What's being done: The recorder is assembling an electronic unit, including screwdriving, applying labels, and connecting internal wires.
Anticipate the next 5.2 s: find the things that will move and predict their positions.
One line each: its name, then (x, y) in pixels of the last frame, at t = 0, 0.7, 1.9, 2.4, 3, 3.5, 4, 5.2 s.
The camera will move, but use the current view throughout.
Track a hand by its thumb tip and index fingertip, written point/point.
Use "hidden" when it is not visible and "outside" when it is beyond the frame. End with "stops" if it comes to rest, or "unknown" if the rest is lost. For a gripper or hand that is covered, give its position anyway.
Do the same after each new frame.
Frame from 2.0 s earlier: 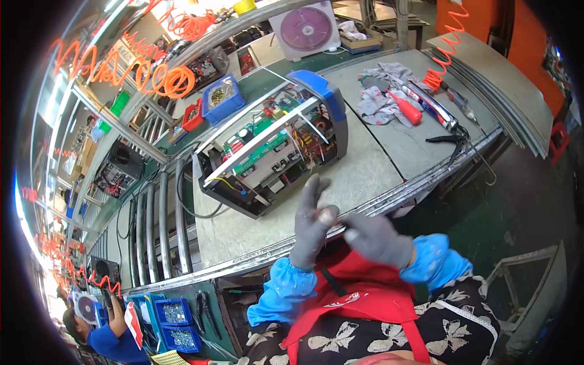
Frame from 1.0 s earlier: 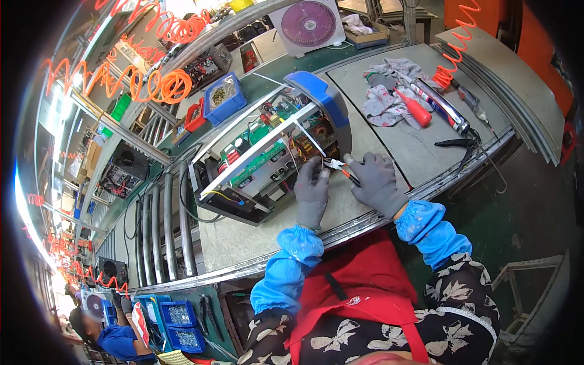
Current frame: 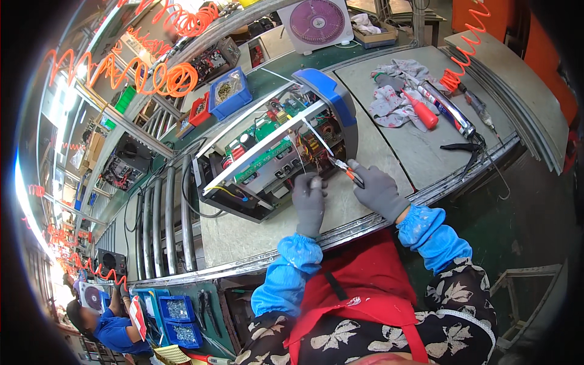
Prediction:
orange-handled wire cutters: (349, 172) (336, 173) (338, 139) (334, 133) (328, 149) (323, 148) (328, 131) (337, 89)
left hand: (320, 178)/(318, 174) (321, 173)/(318, 168) (176, 214)/(168, 205) (315, 139)/(324, 125) (299, 166)/(308, 149) (301, 165)/(306, 149) (264, 140)/(262, 130) (219, 191)/(204, 168)
right hand: (358, 188)/(353, 162) (347, 189)/(342, 164) (349, 148)/(339, 115) (350, 142)/(335, 111) (342, 159)/(329, 124) (335, 160)/(326, 125) (350, 143)/(334, 116) (356, 95)/(342, 75)

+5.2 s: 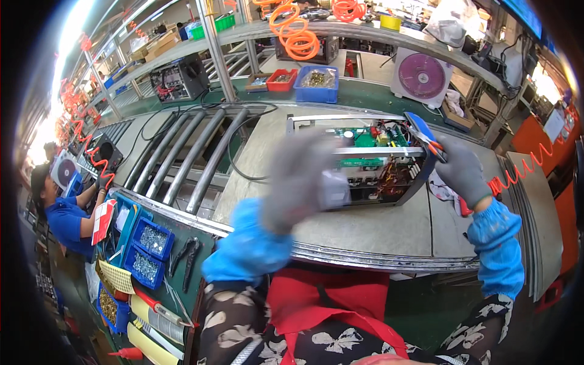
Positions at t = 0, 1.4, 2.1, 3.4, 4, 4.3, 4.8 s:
open electronic unit with blue front panel: (363, 161) (359, 216) stops
orange-handled wire cutters: (431, 146) (418, 269) (401, 245) (404, 199) (404, 197) (400, 198) (344, 179)
left hand: (332, 166)/(334, 139) (280, 254)/(276, 231) (359, 234)/(365, 216) (392, 178)/(393, 180) (393, 178)/(393, 179) (392, 178)/(393, 180) (272, 150)/(276, 140)
right hand: (441, 159)/(439, 139) (412, 267)/(440, 248) (419, 259)/(414, 230) (417, 218)/(417, 199) (413, 218)/(414, 196) (415, 214)/(410, 199) (356, 194)/(352, 170)

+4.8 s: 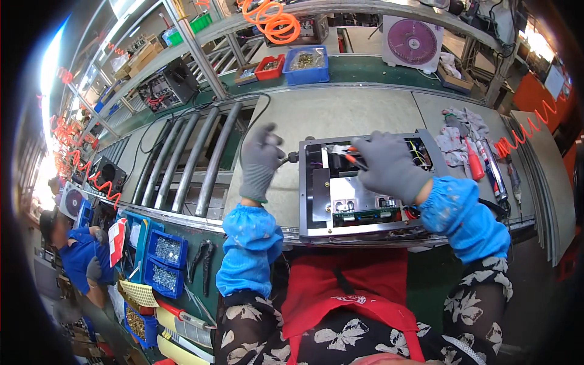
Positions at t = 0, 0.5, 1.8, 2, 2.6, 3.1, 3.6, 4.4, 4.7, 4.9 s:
open electronic unit with blue front panel: (367, 193) (367, 193) (367, 193) (367, 193) (375, 183) (377, 189) (369, 186) (360, 188) stops
orange-handled wire cutters: (351, 157) (327, 152) hidden hidden hidden (467, 186) stops
black pliers: (202, 262) (202, 262) (202, 262) (202, 262) hidden hidden hidden (207, 254) (192, 196) (232, 142)
left hand: (273, 138)/(276, 127) (303, 140)/(308, 142) (258, 170)/(258, 157) (305, 152)/(304, 152) (317, 155)/(312, 152) (291, 163)/(292, 156) (286, 176)/(287, 165) (217, 266)/(209, 263) (209, 218)/(209, 210) (249, 162)/(251, 156)
right hand: (366, 171)/(359, 147) (340, 165)/(342, 152) (470, 179)/(473, 170) (461, 156)/(462, 143) (431, 154)/(431, 135) (434, 154)/(436, 146) (427, 156)/(424, 139) unknown

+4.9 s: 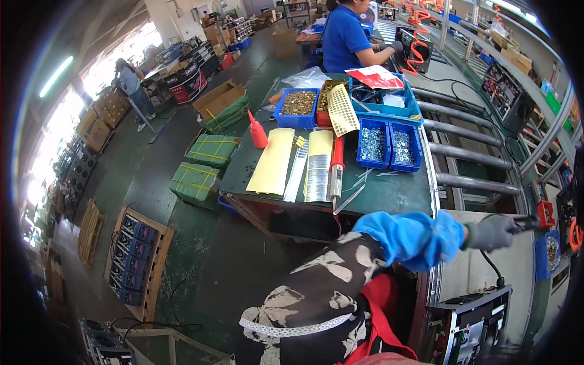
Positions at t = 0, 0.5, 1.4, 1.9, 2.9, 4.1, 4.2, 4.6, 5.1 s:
black pliers: (520, 224) (480, 281) (486, 276) (485, 273) (486, 282) (485, 285) (486, 285) (488, 288) (491, 289)
left hand: (508, 245)/(509, 243) (465, 290)/(466, 282) (480, 288)/(498, 274) (477, 284)/(482, 281) (485, 284)/(488, 284) (479, 288)/(480, 285) (479, 287)/(481, 283) (478, 293)/(481, 287) (483, 292)/(485, 287)
right hand: (495, 343)/(505, 337) (493, 306)/(498, 303) (495, 296)/(498, 297) (492, 295)/(494, 295) (494, 301)/(497, 297) (495, 302)/(498, 298) stops

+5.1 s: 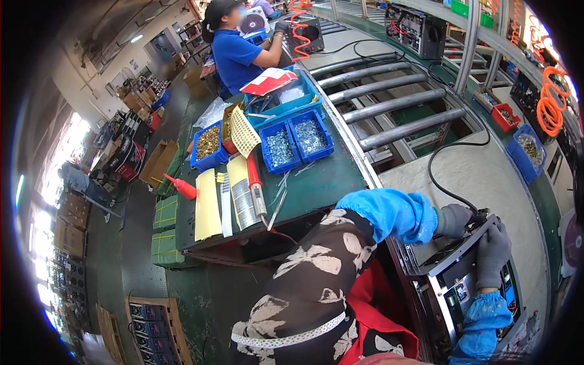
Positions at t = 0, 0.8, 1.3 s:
left hand: (465, 229)/(465, 223) (462, 239)/(460, 237) (457, 236)/(458, 237)

